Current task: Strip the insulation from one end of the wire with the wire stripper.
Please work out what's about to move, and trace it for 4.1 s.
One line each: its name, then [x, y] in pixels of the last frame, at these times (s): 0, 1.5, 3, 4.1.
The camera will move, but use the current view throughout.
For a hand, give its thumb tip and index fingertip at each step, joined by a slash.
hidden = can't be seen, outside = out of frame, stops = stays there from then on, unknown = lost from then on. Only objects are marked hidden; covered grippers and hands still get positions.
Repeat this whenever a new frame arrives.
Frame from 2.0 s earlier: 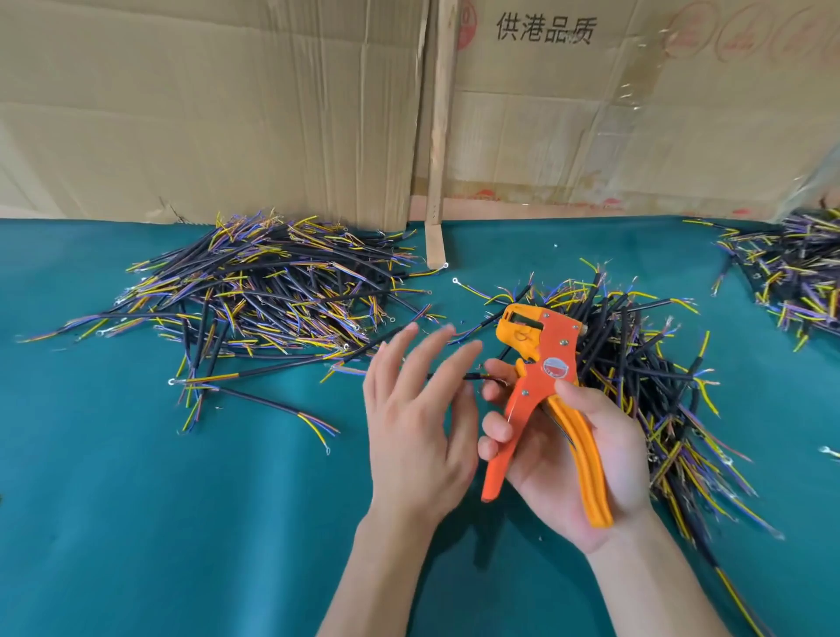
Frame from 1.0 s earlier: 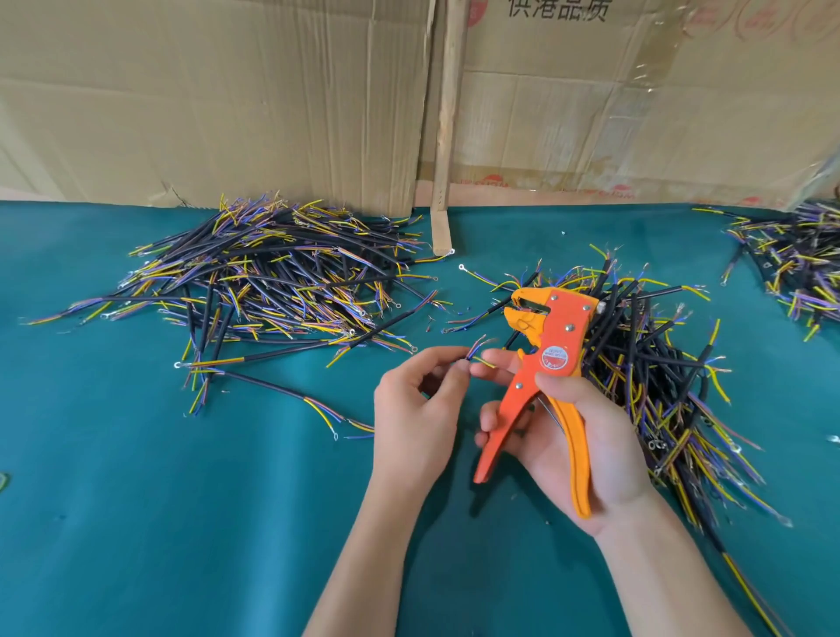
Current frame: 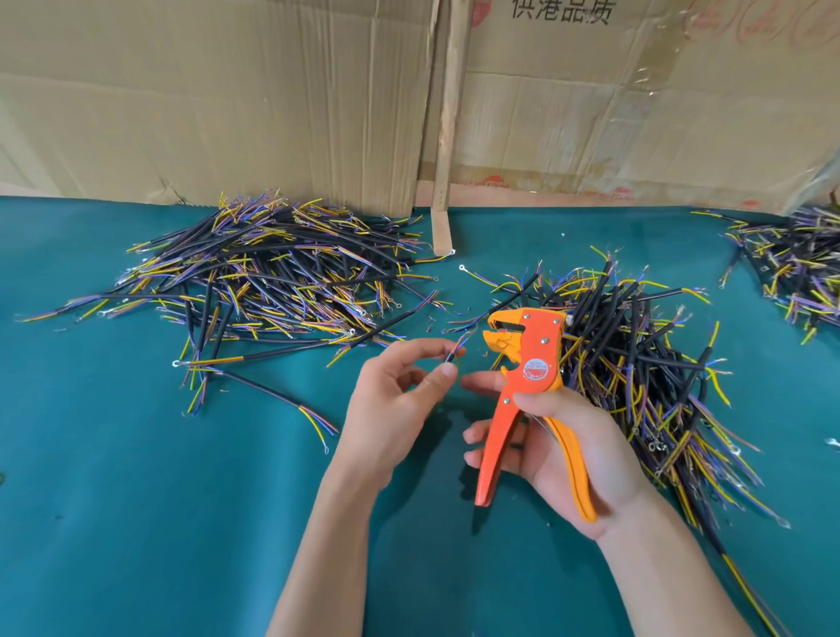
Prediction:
orange wire stripper: [533, 381] [503, 406] [512, 402] [520, 392]
black wire with colored leads: [420, 382] [399, 374] [397, 378] [407, 361]
left hand: [456, 364]/[462, 348] [436, 344]/[434, 359] [432, 352]/[443, 359] [420, 355]/[430, 317]
right hand: [503, 403]/[465, 384] [475, 436]/[438, 426] [478, 396]/[450, 426] [488, 389]/[462, 371]

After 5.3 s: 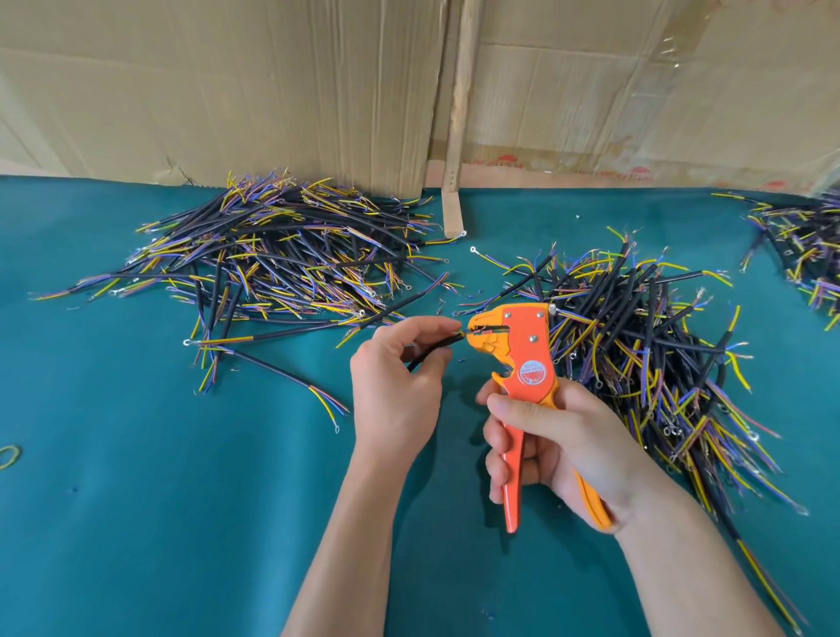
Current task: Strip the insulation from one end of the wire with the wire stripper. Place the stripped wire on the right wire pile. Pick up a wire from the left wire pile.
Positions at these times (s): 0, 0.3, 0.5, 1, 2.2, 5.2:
orange wire stripper: [530, 384] [530, 385] [532, 384] [540, 372] [549, 366] hidden
left hand: [440, 356]/[459, 327] [439, 356]/[459, 326] [439, 354]/[462, 325] [443, 348]/[454, 317] [378, 242]/[374, 237] [491, 342]/[499, 356]
right hand: [481, 405]/[474, 401] [483, 403]/[494, 415] [483, 398]/[503, 418] [480, 397]/[489, 397] [506, 396]/[486, 366] unknown

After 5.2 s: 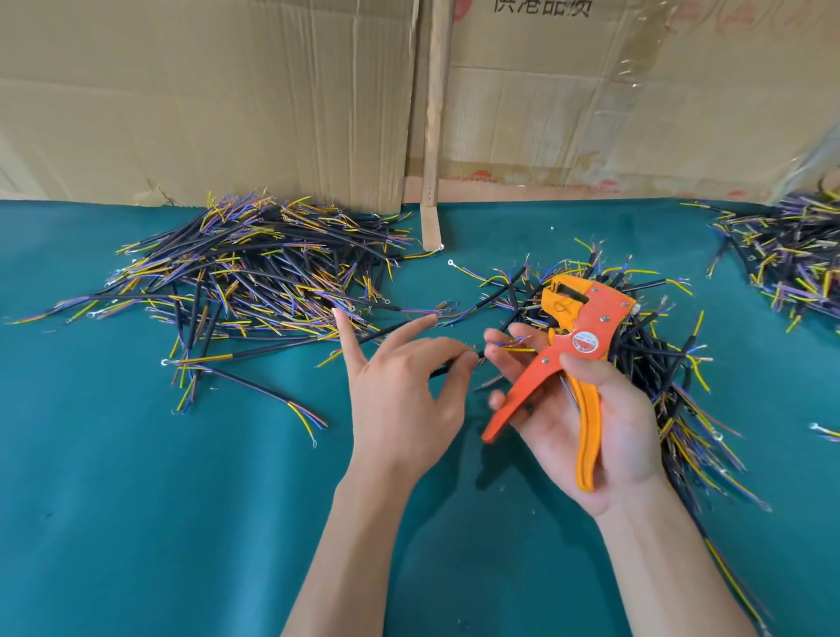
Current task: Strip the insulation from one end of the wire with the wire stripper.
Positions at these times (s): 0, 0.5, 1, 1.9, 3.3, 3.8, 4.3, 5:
orange wire stripper: hidden [571, 354] [555, 358] [510, 374] [494, 389] [507, 387] [513, 384] [530, 366]
black wire with colored leads: [441, 369] [427, 360] [434, 362] [412, 360] [403, 361] [406, 360] [407, 362] [391, 354]
left hand: [463, 353]/[471, 367] [436, 343]/[439, 355] [443, 350]/[454, 347] [449, 340]/[459, 353] [433, 344]/[440, 348] [438, 343]/[445, 346] [437, 345]/[446, 338] [418, 338]/[431, 324]

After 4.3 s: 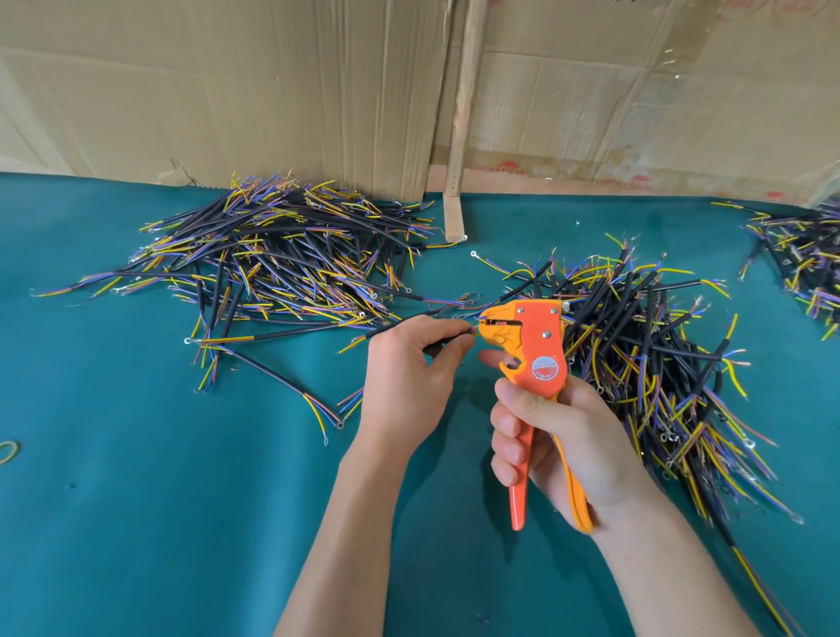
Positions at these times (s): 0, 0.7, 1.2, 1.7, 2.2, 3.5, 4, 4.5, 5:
orange wire stripper: [543, 380] [559, 362] [530, 378] [513, 384] [521, 381] [536, 379] [529, 380] [524, 381] [532, 381]
black wire with colored leads: [430, 352] [415, 343] [408, 338] [412, 340] [417, 343] stops
left hand: [462, 336]/[472, 329] [443, 329]/[457, 315] [432, 326]/[443, 312] [437, 326]/[452, 321] [442, 330]/[462, 323] [453, 328]/[468, 320] stops
right hand: [491, 387]/[472, 364] [520, 403]/[502, 360] [484, 410]/[459, 380] [468, 417]/[452, 395] [473, 399]/[458, 398] [474, 384]/[504, 415] [469, 417]/[476, 402] [468, 425]/[472, 402] [474, 417]/[484, 407]

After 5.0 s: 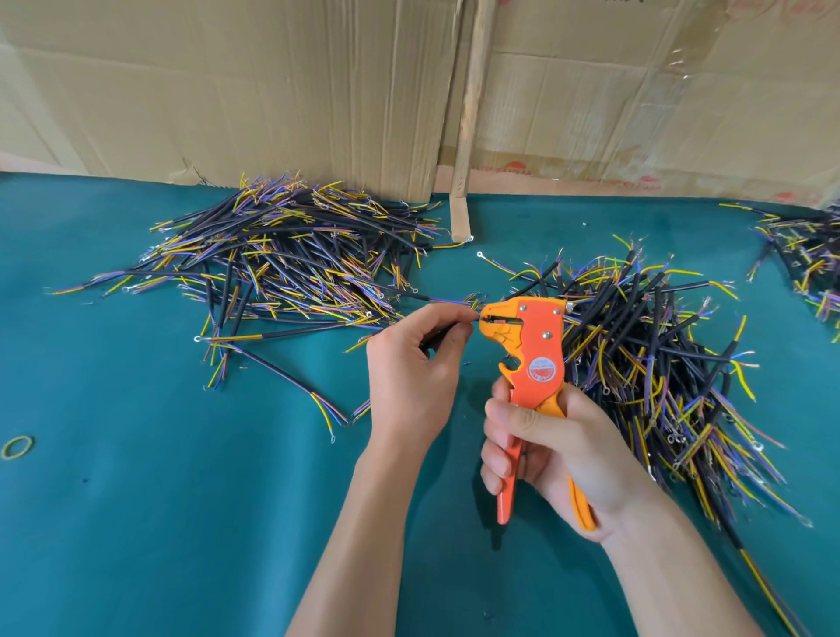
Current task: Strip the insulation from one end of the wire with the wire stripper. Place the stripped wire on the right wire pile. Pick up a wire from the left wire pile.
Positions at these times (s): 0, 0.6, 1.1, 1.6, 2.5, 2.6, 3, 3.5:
orange wire stripper: [539, 381] [544, 378] [533, 377] [523, 375] [576, 362] stops
black wire with colored leads: [428, 344] [429, 344] [497, 266] hidden hidden hidden hidden hidden
left hand: [460, 328]/[473, 319] [462, 331]/[474, 321] [505, 258]/[510, 236] [443, 252]/[442, 247] [336, 252]/[339, 250] [341, 237]/[334, 242] [351, 255]/[335, 270] [317, 165]/[326, 179]
right hand: [481, 416]/[491, 407] [480, 424]/[510, 412] unknown

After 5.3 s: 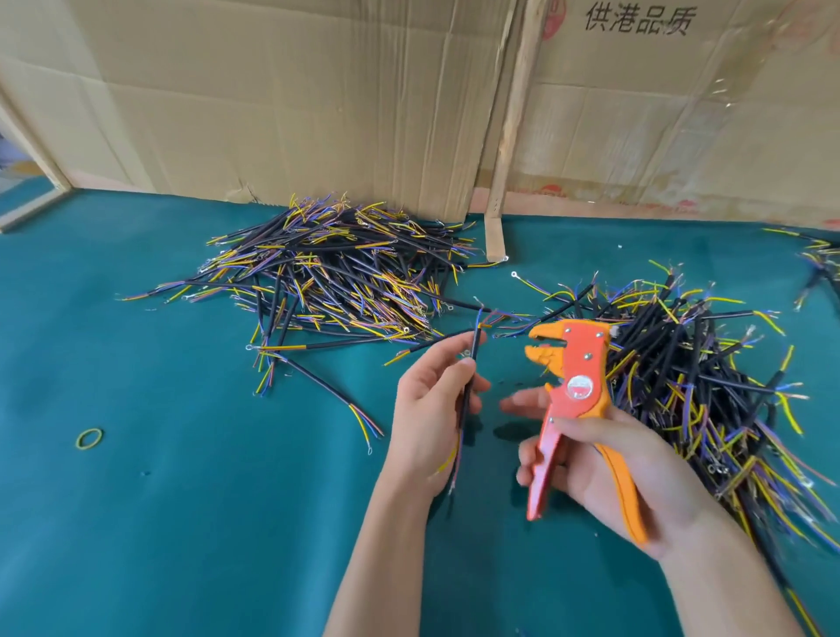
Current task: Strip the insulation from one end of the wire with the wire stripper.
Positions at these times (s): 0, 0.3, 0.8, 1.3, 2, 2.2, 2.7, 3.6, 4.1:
orange wire stripper: hidden [618, 379] [611, 383] [583, 387] [582, 391] [571, 398] [558, 411] [566, 411] [576, 405]
black wire with colored leads: hidden [500, 426] [504, 441] [486, 443] [480, 419] [477, 397] [459, 377] [454, 386] [457, 386]

